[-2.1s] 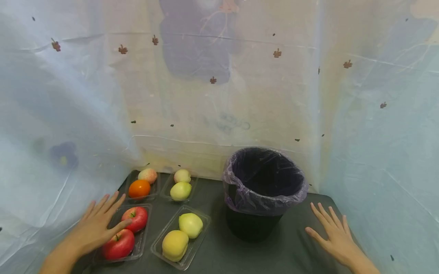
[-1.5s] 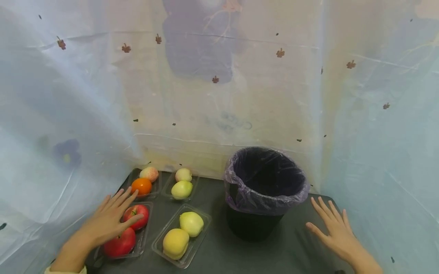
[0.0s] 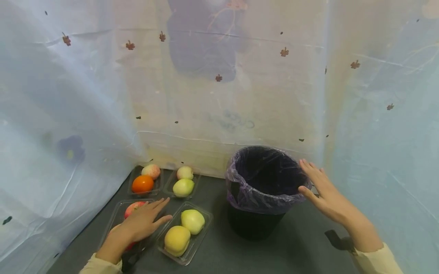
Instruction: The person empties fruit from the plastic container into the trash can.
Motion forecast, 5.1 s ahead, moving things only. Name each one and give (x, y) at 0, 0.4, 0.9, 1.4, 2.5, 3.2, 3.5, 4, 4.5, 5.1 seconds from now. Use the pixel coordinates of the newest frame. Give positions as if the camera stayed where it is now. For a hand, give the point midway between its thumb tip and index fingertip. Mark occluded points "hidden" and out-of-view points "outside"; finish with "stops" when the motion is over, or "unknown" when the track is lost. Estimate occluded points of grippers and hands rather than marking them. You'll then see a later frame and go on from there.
clear plastic container: (184, 233) (184, 233) (184, 233) (186, 235) (192, 237) (192, 232) (191, 225) (190, 204) (191, 187) (199, 169)
yellow-green lemon: (193, 221) (193, 221) (193, 221) (193, 222) (200, 224) (199, 221) (196, 212) (189, 190) (186, 171) (194, 155)
yellow peach with red blush: (177, 241) (177, 241) (177, 241) (180, 243) (195, 248) (196, 245) (195, 235) (194, 212) (188, 192) (197, 175)
left hand: (168, 209) (172, 213) (173, 217) (175, 222) (182, 220) (178, 216) (173, 209) (164, 194) (164, 175) (173, 158)
right hand: (298, 175) (288, 173) (285, 172) (286, 170) (285, 169) unknown

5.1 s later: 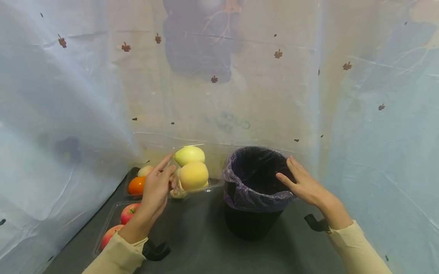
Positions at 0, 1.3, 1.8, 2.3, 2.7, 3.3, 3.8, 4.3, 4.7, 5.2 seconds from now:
clear plastic container: (195, 170) (216, 150) (220, 147) (222, 143) (225, 142) (230, 144) (232, 145) (220, 144) (211, 148) (201, 156)
yellow-green lemon: (190, 156) (211, 135) (215, 130) (219, 127) (223, 125) (231, 144) hidden hidden hidden hidden
yellow peach with red blush: (193, 176) (221, 154) (223, 152) (226, 149) (229, 149) (247, 161) hidden hidden hidden hidden
left hand: (169, 159) (192, 128) (201, 122) (206, 121) (213, 122) (221, 124) (224, 126) (207, 126) (195, 130) (182, 138)

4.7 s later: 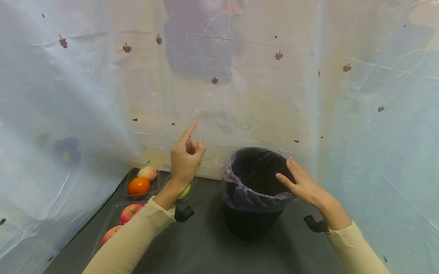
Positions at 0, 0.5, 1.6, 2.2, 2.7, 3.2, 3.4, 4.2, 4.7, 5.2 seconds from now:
clear plastic container: (211, 148) (202, 156) (191, 197) (188, 217) (188, 232) (188, 237) stops
left hand: (196, 131) (183, 139) (175, 179) (174, 200) (175, 212) (176, 220) (176, 221) (176, 227) (170, 219) (152, 209)

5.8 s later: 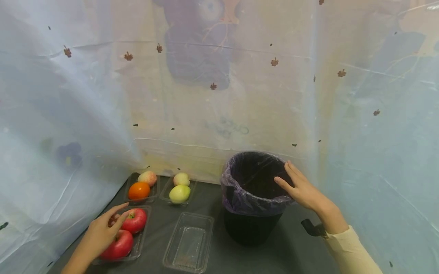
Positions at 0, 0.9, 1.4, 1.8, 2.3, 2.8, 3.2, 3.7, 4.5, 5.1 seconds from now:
clear plastic container: (123, 234) (123, 234) (123, 234) (123, 234) (124, 234) (126, 234) (126, 233) (128, 228) (137, 215) (152, 207)
red apple: (119, 245) (119, 245) (119, 245) (119, 245) (118, 244) (121, 244) (121, 242) (124, 238) (135, 223) (150, 217)
red apple: (134, 220) (134, 220) (134, 220) (134, 220) (134, 220) (135, 220) (135, 219) (137, 214) (145, 199) (158, 193)
left hand: (126, 209) (102, 222) (103, 226) (107, 226) (109, 227) (110, 225) (110, 223) (111, 217) (119, 202) (133, 195)

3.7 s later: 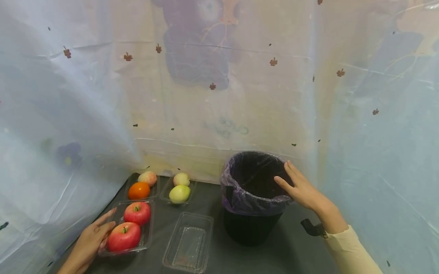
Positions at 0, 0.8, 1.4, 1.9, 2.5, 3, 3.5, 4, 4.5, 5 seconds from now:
clear plastic container: (128, 228) (137, 214) (151, 207) (164, 196) (181, 184) (194, 176) (196, 170) (201, 164) (205, 157) (208, 153)
red apple: (124, 237) (135, 223) (149, 216) (161, 205) (179, 191) (191, 183) (196, 177) (201, 169) (206, 161) (209, 157)
red apple: (137, 214) (144, 199) (158, 193) (169, 182) (185, 169) (194, 161) (197, 156) (201, 149) (205, 142) (207, 139)
left hand: (112, 217) (119, 202) (133, 195) (145, 183) (162, 169) (172, 161) (176, 155) (181, 147) (187, 139) (190, 134)

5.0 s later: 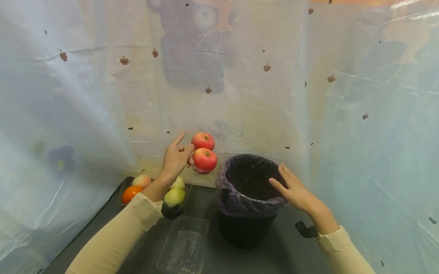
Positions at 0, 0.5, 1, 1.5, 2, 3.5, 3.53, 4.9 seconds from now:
clear plastic container: (204, 155) (208, 153) (209, 151) (214, 149) (218, 148) (229, 148) stops
red apple: (205, 160) (209, 158) (210, 157) (214, 156) (218, 156) (229, 159) (229, 159) hidden
red apple: (203, 142) (206, 140) (208, 138) (213, 135) (217, 133) (230, 134) (230, 134) hidden
left hand: (186, 137) (193, 134) (195, 131) (201, 128) (209, 127) (225, 133) stops

